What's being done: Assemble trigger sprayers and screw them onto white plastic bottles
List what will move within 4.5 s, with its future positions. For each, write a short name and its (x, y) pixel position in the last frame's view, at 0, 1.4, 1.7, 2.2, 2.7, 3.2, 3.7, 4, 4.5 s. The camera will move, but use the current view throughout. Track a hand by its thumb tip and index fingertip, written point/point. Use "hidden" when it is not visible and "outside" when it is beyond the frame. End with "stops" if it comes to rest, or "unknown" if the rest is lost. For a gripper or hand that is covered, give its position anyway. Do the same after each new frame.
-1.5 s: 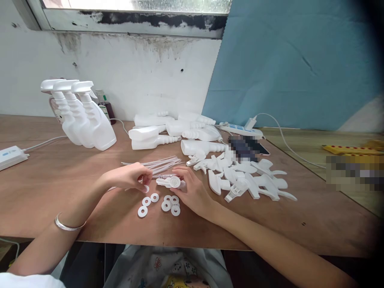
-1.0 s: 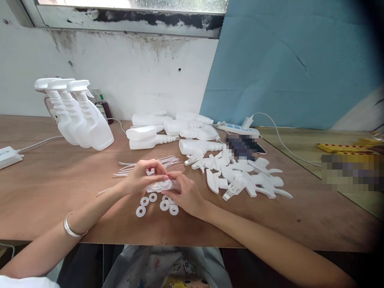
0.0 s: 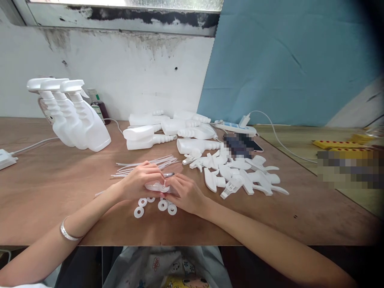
white trigger sprayer head: (158, 186) (160, 182) (160, 183) (161, 186) (161, 186) (162, 187) (163, 187) (163, 187) (165, 183)
left hand: (165, 197)/(162, 186) (164, 188)/(163, 187) (165, 188)/(161, 188) (164, 190)/(164, 184) (164, 188)/(165, 184) (165, 193)/(167, 187) (164, 191)/(168, 186) (165, 190)/(167, 184) (167, 188)/(163, 180)
right hand: (163, 193)/(165, 190) (166, 187)/(163, 188) (164, 188)/(163, 188) (163, 191)/(165, 182) (165, 193)/(166, 180) (176, 172)/(169, 164) (180, 172)/(172, 167) (181, 172)/(178, 174) (178, 166)/(178, 166)

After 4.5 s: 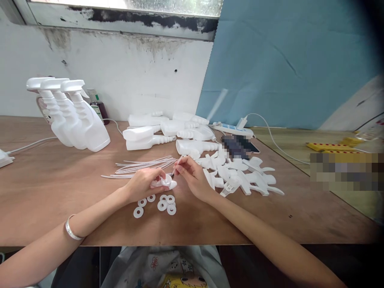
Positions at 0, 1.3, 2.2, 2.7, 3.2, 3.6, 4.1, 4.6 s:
thin white dip tube: (200, 132) (195, 138) (188, 142) (177, 148) (178, 145) (180, 142) (180, 143) (176, 145)
white plastic bottle: (197, 134) (197, 134) (197, 134) (197, 134) (197, 134) (196, 132) (207, 80) (221, 54)
right hand: (178, 166)/(177, 167) (169, 176)/(172, 179) (169, 176)/(172, 181) (176, 177)/(171, 170) (193, 139)/(188, 131) (184, 136)/(182, 133) (193, 99)/(190, 77) (183, 112)/(177, 94)

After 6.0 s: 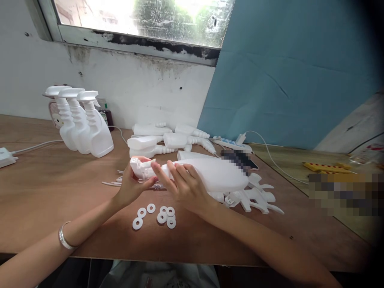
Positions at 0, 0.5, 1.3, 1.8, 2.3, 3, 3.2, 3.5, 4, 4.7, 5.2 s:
white trigger sprayer head: (142, 167) (128, 156) (131, 157) (133, 157) stops
white plastic bottle: (207, 174) (189, 166) (187, 155) (188, 153) (188, 158) (189, 155) (189, 153) (189, 157) (190, 153) (190, 158) (190, 159)
left hand: (157, 177)/(148, 164) (146, 161)/(137, 154) (143, 157)/(139, 156) (144, 157)/(140, 156) (144, 158)/(141, 156) stops
right hand: (170, 177)/(149, 169) (166, 176)/(151, 170) (204, 165)/(214, 146) (217, 165)/(213, 152) (208, 165)/(215, 159) (221, 161)/(214, 153) (214, 163)/(214, 150) (209, 164)/(214, 159) (212, 164)/(212, 152) (208, 166)/(217, 163) (207, 165)/(219, 158)

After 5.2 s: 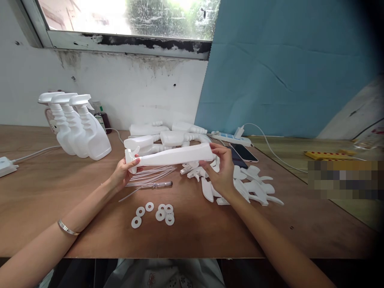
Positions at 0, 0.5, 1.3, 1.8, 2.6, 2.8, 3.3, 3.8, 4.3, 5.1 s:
right hand: (201, 161)/(212, 152) (209, 156)/(210, 150) (205, 162)/(202, 143) (203, 160)/(206, 144) (204, 158)/(208, 157) (203, 158)/(210, 161) (212, 160)/(206, 147) (204, 160)/(209, 150) (213, 157)/(209, 152) (199, 167)/(211, 152)

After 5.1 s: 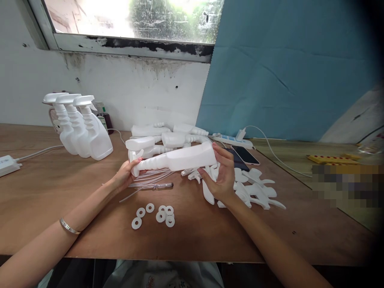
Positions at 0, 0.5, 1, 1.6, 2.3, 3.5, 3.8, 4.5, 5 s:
white trigger sprayer head: (134, 161) (133, 159) (138, 163) (135, 160) (136, 160) (132, 157) (132, 157) (130, 154) (129, 152)
left hand: (142, 159)/(143, 159) (141, 160)/(141, 157) (144, 159)/(146, 164) (145, 163)/(143, 159) (145, 161)/(143, 159) (136, 157)/(138, 155) (137, 158)/(139, 155) (139, 158)/(138, 154) (139, 158)/(136, 152)
right hand: (200, 169)/(212, 154) (201, 165)/(214, 150) (203, 163)/(216, 149) (206, 161)/(211, 152) (207, 161)/(211, 151) (203, 168)/(205, 144) (200, 169)/(205, 152) (199, 160)/(205, 160) (199, 159)/(204, 169)

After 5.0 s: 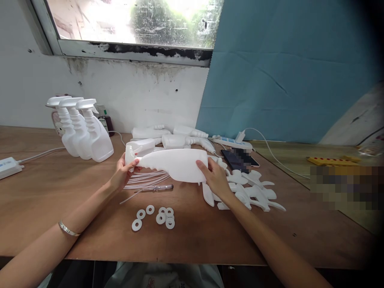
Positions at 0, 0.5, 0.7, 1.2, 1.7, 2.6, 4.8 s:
white trigger sprayer head: (130, 154) (127, 155) (126, 154) (124, 155) (121, 149) (151, 117) (98, 108)
white plastic bottle: (178, 164) (177, 167) (176, 166) (176, 163) (176, 160) (168, 167) (107, 148)
left hand: (139, 160)/(137, 154) (139, 161)/(134, 155) (137, 160)/(133, 153) (131, 152)/(136, 153) (128, 150)/(130, 144) (173, 128)/(170, 128) (110, 135)/(102, 128)
right hand: (198, 161)/(204, 171) (199, 161)/(202, 176) (198, 162)/(200, 175) (196, 166)/(201, 164) (197, 164)/(198, 163) (176, 185)/(173, 187) (166, 198)/(167, 192)

